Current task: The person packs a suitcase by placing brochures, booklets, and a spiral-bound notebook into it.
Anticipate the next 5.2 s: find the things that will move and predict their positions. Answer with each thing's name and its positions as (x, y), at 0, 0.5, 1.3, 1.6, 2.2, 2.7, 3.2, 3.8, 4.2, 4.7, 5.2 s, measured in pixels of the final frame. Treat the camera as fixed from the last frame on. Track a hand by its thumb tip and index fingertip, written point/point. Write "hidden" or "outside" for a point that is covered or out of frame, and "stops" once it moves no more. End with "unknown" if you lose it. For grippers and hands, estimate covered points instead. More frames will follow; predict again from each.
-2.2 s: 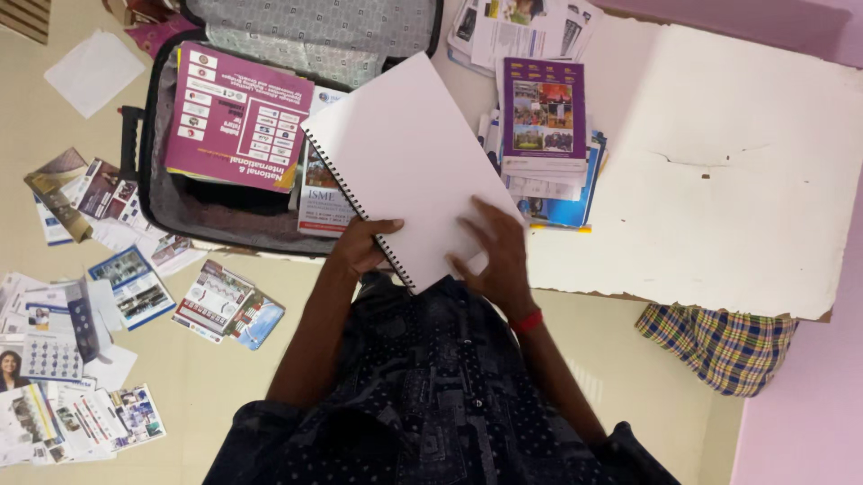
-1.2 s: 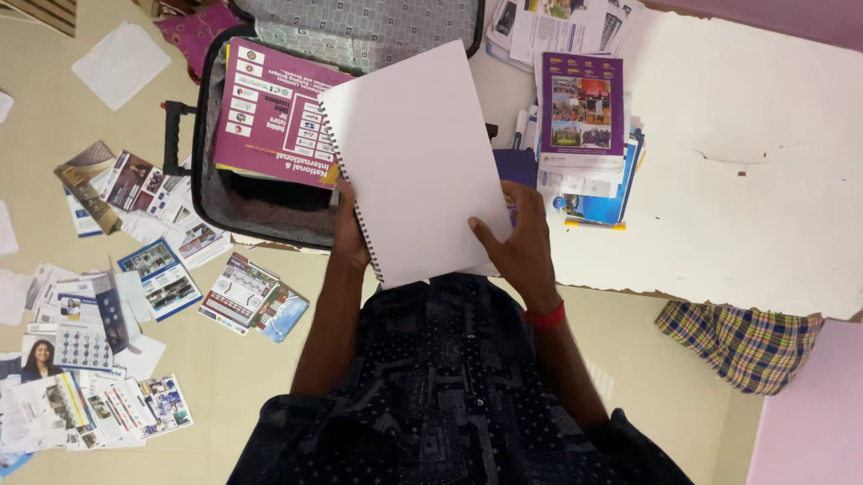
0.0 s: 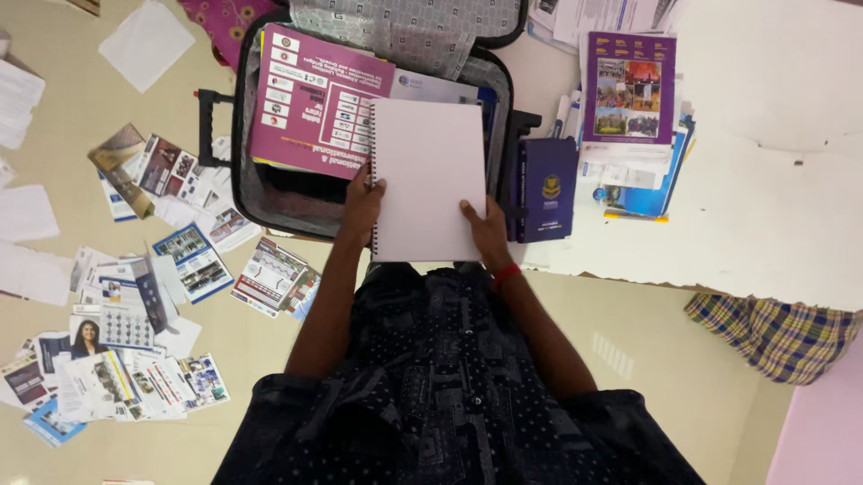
white spiral-bound notebook: (429, 179) (462, 155) (455, 147) (468, 142) (447, 112) stops
blue and white PGP MBA brochures: (645, 189) (645, 189) (645, 189) (645, 189) (645, 189) (645, 189) (645, 189) (677, 172) (719, 160) outside (590, 142)
left hand: (385, 180)/(384, 160) (433, 148)/(427, 127) (420, 164)/(416, 147) (441, 191)/(447, 183) (435, 171)/(440, 172) (514, 214)/(518, 216) (536, 213)/(533, 212) (509, 216)/(508, 217) (543, 212)/(531, 214) (599, 212)/(588, 214) (516, 169)/(505, 140)
right hand: (461, 200)/(463, 198) (474, 182)/(511, 174) (447, 216)/(490, 175) (450, 215)/(455, 183) (507, 238)/(509, 237) (547, 249)/(545, 246) (625, 204)/(643, 200) (646, 189)/(652, 194) (662, 188)/(667, 189) (742, 199)/(745, 207) (607, 224)/(613, 206)

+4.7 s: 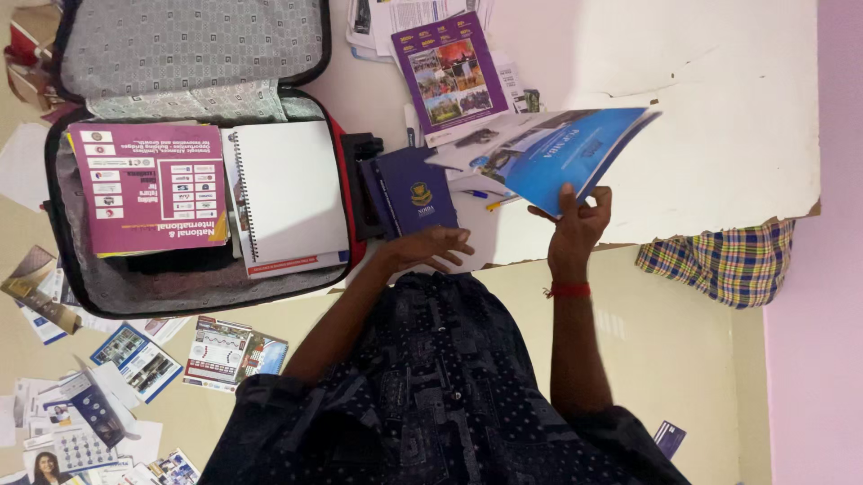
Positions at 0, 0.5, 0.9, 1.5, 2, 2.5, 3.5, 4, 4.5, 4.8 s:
blue and white PGP MBA brochures: (546, 155) (338, 210) (318, 259) (279, 258) (294, 251) (361, 208) (375, 205) stops
left hand: (464, 236)/(470, 236) (370, 224)/(356, 199) (346, 270)/(336, 232) (306, 280)/(290, 256) (287, 283)/(280, 266) (327, 238)/(313, 215) (370, 253)/(349, 231) (378, 248)/(355, 218) (382, 251)/(352, 218) (382, 263)/(347, 229)
right hand: (566, 187)/(575, 192) (466, 248)/(476, 226) (425, 240)/(423, 241) (384, 227)/(382, 232) (372, 252)/(378, 227) (407, 234)/(409, 213) (410, 239)/(429, 198) (407, 254)/(427, 208) (417, 253)/(424, 226) (418, 251)/(448, 217)

